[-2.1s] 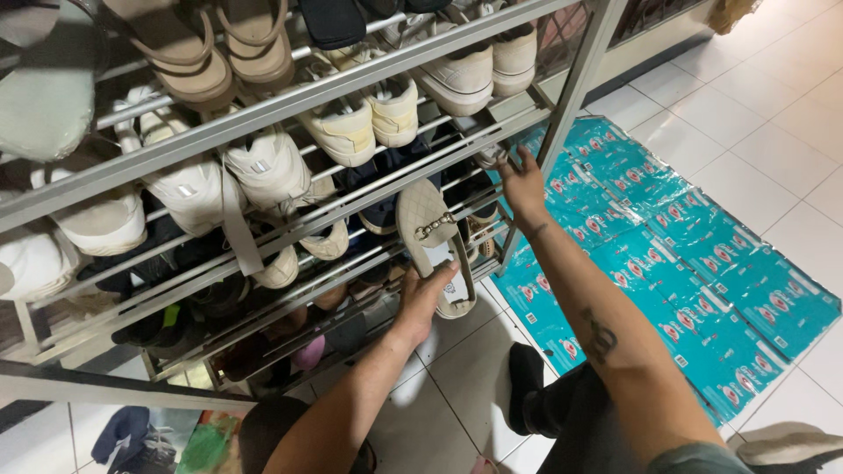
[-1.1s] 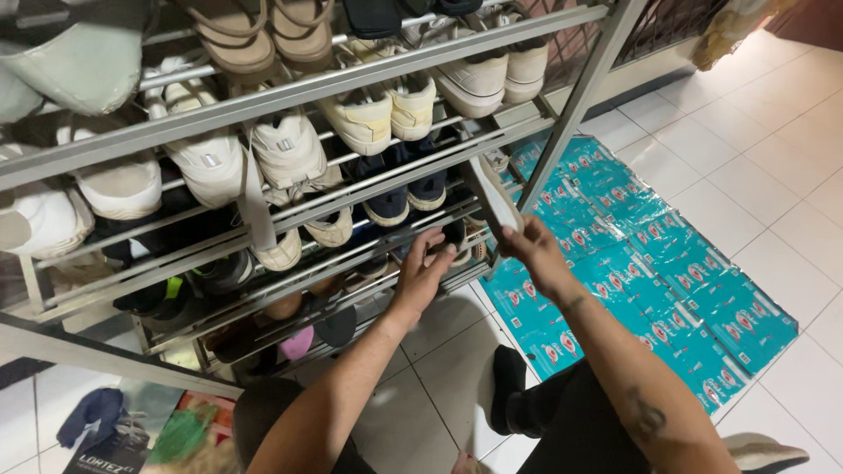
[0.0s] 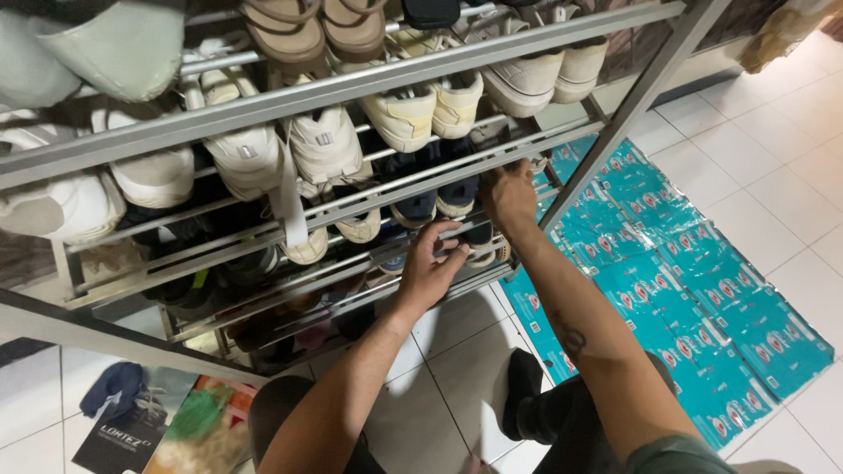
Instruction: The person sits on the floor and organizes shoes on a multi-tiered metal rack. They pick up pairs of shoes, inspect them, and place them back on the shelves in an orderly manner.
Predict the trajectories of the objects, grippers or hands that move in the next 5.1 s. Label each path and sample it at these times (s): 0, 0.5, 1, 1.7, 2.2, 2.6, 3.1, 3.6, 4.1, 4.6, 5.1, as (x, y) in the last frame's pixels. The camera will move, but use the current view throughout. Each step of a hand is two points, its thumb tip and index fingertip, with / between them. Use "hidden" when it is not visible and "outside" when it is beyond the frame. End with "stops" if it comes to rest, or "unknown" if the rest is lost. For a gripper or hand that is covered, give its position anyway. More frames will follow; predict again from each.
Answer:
left hand: (467, 248)/(461, 225) (454, 240)/(442, 211) (435, 220)/(432, 187) (425, 218)/(428, 188) (385, 235)/(374, 231) (382, 244)/(378, 232) (338, 312)/(332, 297) (277, 363)/(266, 354) (261, 372)/(237, 358) (273, 360)/(255, 348) (311, 311)/(299, 301)
right hand: (484, 188)/(493, 169) (488, 183)/(498, 175) (483, 189)/(493, 175) (504, 188)/(512, 153) (457, 183)/(473, 166) (448, 197)/(481, 160) (439, 194)/(475, 158) (382, 261)/(394, 244) (259, 309)/(258, 317) (328, 283)/(326, 287) (354, 259)/(346, 265)

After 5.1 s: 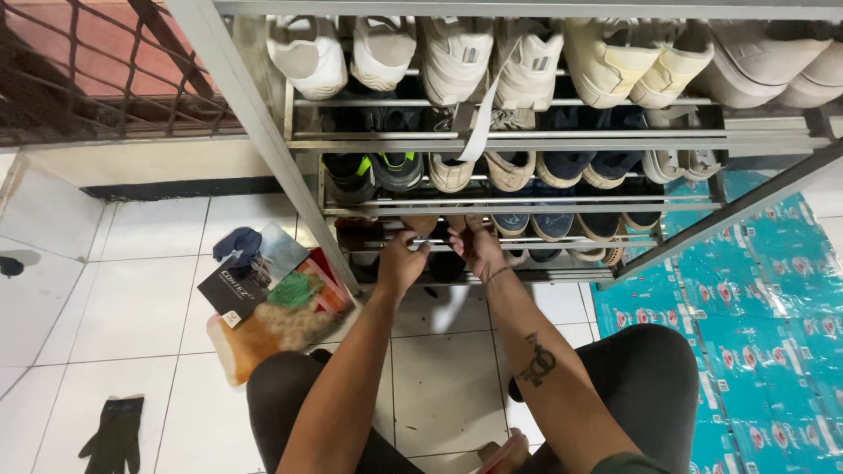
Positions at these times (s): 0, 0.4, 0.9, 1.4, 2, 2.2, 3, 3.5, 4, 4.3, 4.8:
green sneaker with brown toe: (464, 220) (472, 227) (507, 252) (480, 291) (471, 259) (476, 258) (490, 256) (473, 248) (420, 226) (392, 215) (397, 218)
green sneaker with brown toe: (420, 221) (420, 221) (420, 221) (420, 221) (420, 221) (420, 221) (408, 233) (380, 258) (335, 276) (331, 283) (351, 285)
left hand: (428, 242)/(417, 231) (441, 232)/(430, 224) (435, 236)/(414, 224) (425, 256)/(430, 261) (454, 274)/(446, 260) (436, 235)/(431, 243) (399, 234)/(394, 234) (330, 250)/(320, 254) (311, 244)/(285, 240) (325, 246)/(302, 240) (332, 249)/(315, 238)
right hand: (469, 215)/(458, 220) (473, 231)/(467, 239) (552, 278)/(539, 282) (549, 279)/(548, 288) (471, 284)/(476, 269) (490, 282)/(485, 272) (509, 271)/(499, 264) (491, 262)/(483, 254) (440, 218)/(441, 209) (410, 200)/(411, 201) (424, 230)/(426, 212)

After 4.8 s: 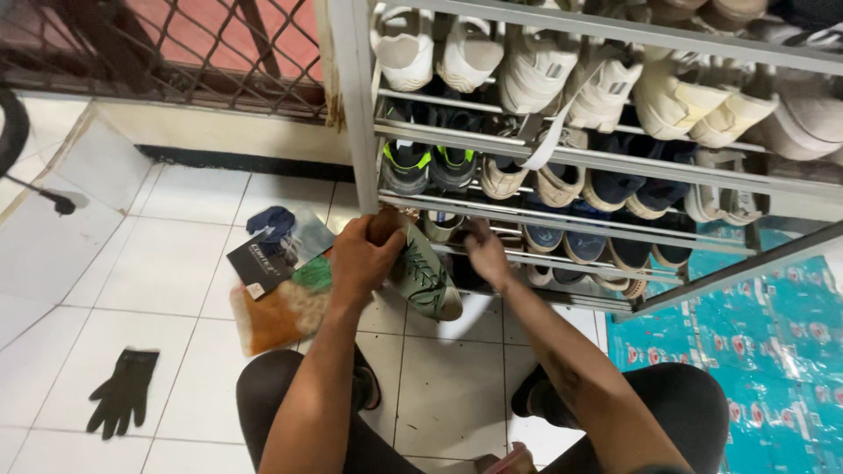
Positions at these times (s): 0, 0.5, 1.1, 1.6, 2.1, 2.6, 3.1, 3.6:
green sneaker with brown toe: (418, 269) (476, 283) (526, 265) (499, 231) (486, 227) stops
blue sneaker with white logo: (543, 232) (543, 232) (543, 232) (543, 232) (543, 232) (543, 232) (542, 237) (560, 256)
left hand: (400, 234)/(384, 222) (440, 236)/(438, 234) (483, 256)/(466, 238) (483, 252)/(474, 236) (477, 242)/(471, 226) (477, 249)/(467, 234) (476, 250)/(462, 234) (487, 258)/(477, 244)
right hand: (469, 238)/(472, 221) (517, 317)/(508, 300) (546, 277)/(532, 293) (511, 230)/(505, 243) (498, 214)/(498, 220) (559, 246)/(564, 256) (555, 237)/(536, 240) (599, 285)/(588, 288)

